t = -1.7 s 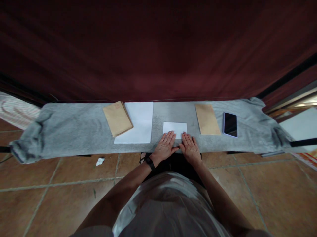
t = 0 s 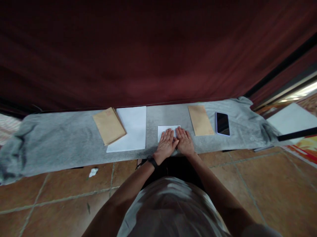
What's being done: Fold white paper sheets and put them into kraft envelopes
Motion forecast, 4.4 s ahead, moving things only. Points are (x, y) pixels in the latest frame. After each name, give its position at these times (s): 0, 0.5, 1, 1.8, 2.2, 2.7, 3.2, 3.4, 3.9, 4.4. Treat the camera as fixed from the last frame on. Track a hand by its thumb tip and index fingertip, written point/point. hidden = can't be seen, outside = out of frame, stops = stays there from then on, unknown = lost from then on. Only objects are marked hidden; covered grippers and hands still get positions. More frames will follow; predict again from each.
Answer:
left hand: (177, 142)/(174, 131) (170, 138)/(165, 128) (167, 137)/(163, 128) (168, 137)/(163, 128) (169, 138)/(163, 128) (165, 137)/(164, 129) (166, 137)/(164, 128) (166, 137)/(164, 128) (166, 137)/(163, 128) (171, 146)/(172, 137)
right hand: (175, 139)/(176, 129) (174, 138)/(177, 129) (170, 138)/(170, 130) (174, 137)/(177, 128) (178, 136)/(181, 128) (167, 138)/(166, 131) (174, 135)/(176, 126) (177, 135)/(180, 127) (175, 147)/(175, 137) (175, 147)/(176, 137)

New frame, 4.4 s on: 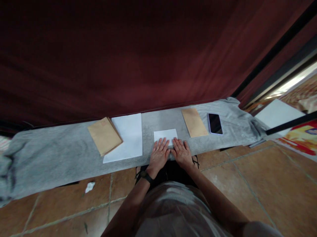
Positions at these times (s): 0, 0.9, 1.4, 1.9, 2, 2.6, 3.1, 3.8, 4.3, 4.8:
folded white paper: (165, 137) (166, 138) (166, 138) (166, 138) (166, 138) (166, 137) (169, 142) stops
left hand: (168, 150)/(168, 141) (165, 155)/(163, 145) (168, 157)/(167, 146) (160, 154)/(160, 146) (157, 153)/(160, 146) (156, 148)/(159, 145) (158, 139)/(157, 135) (171, 150)/(173, 142) (174, 154)/(171, 142) (174, 155)/(172, 142)
right hand: (172, 151)/(172, 141) (172, 151)/(172, 141) (172, 152)/(170, 143) (173, 151)/(172, 142) (173, 149)/(172, 142) (174, 145)/(172, 141) (178, 135)/(176, 134) (176, 133)/(174, 128) (173, 150)/(171, 141) (176, 152)/(175, 141)

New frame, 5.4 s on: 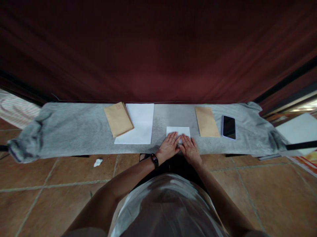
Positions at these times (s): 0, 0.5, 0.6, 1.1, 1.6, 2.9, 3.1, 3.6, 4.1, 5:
left hand: (180, 149)/(180, 137) (173, 145)/(170, 134) (171, 143)/(169, 133) (178, 138)/(178, 130) (172, 137)/(172, 128) (172, 143)/(170, 133) (172, 143)/(171, 132) (175, 142)/(174, 132) (181, 138)/(179, 129) (170, 130)/(172, 127)
right hand: (180, 146)/(180, 137) (182, 147)/(184, 137) (182, 146)/(184, 137) (183, 141)/(183, 135) (179, 137)/(180, 128) (180, 141)/(182, 131) (178, 144)/(180, 134) (183, 145)/(186, 135) stops

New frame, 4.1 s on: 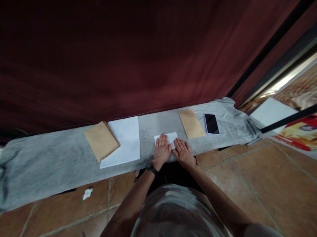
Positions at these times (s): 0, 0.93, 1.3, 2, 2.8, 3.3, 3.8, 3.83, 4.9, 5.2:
folded white paper: (167, 140) (166, 141) (167, 127) (164, 142) stops
left hand: (170, 145)/(167, 136) (158, 140)/(160, 136) (157, 135)/(160, 133) (156, 154)/(162, 147) (160, 151)/(157, 142) (168, 146)/(164, 137) (165, 152)/(161, 142) (164, 152)/(161, 142) (159, 148)/(156, 139) (157, 150)/(154, 141)
right hand: (174, 151)/(174, 141) (174, 151)/(174, 141) (179, 145)/(181, 135) (166, 154)/(164, 145) (168, 145)/(168, 136) (171, 145)/(170, 136) (169, 140)/(168, 134) (168, 140)/(168, 134) (168, 146)/(169, 136) (170, 146)/(171, 137)

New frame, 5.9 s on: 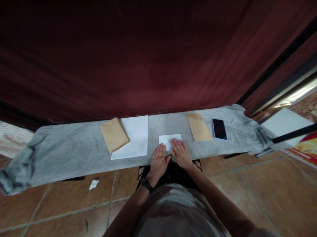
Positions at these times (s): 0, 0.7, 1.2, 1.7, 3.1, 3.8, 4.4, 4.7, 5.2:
kraft envelope: (114, 135) (114, 135) (114, 134) (104, 143) (143, 138) (143, 138) (143, 138) (144, 138) (147, 139)
left hand: (168, 157)/(165, 146) (157, 154)/(154, 144) (115, 144)/(108, 146) (111, 151)/(106, 155) (174, 160)/(173, 148) (174, 163)/(174, 150) (164, 162)/(166, 151) (163, 162)/(165, 151) (158, 158)/(160, 145)
right hand: (172, 151)/(172, 142) (175, 152)/(176, 142) (175, 152)/(176, 142) (175, 152)/(176, 143) (175, 152)/(176, 143) (175, 150)/(174, 142) (178, 146)/(178, 139) (163, 139)/(164, 138) (168, 140)/(166, 140)

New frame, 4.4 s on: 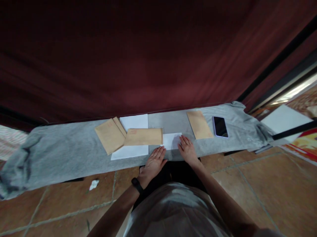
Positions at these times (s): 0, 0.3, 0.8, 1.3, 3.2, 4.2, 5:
kraft envelope: (144, 137) (144, 137) (147, 138) (151, 148) (162, 155) (170, 158) (158, 156)
left hand: (166, 160)/(167, 150) (165, 161)/(166, 150) (160, 157)/(162, 144) (163, 156)/(162, 135) (171, 165)/(182, 153) (154, 162)/(162, 148) (158, 164)/(167, 150)
right hand: (179, 145)/(178, 137) (164, 138)/(164, 137) (168, 139)/(166, 139) (172, 144)/(171, 145) unknown

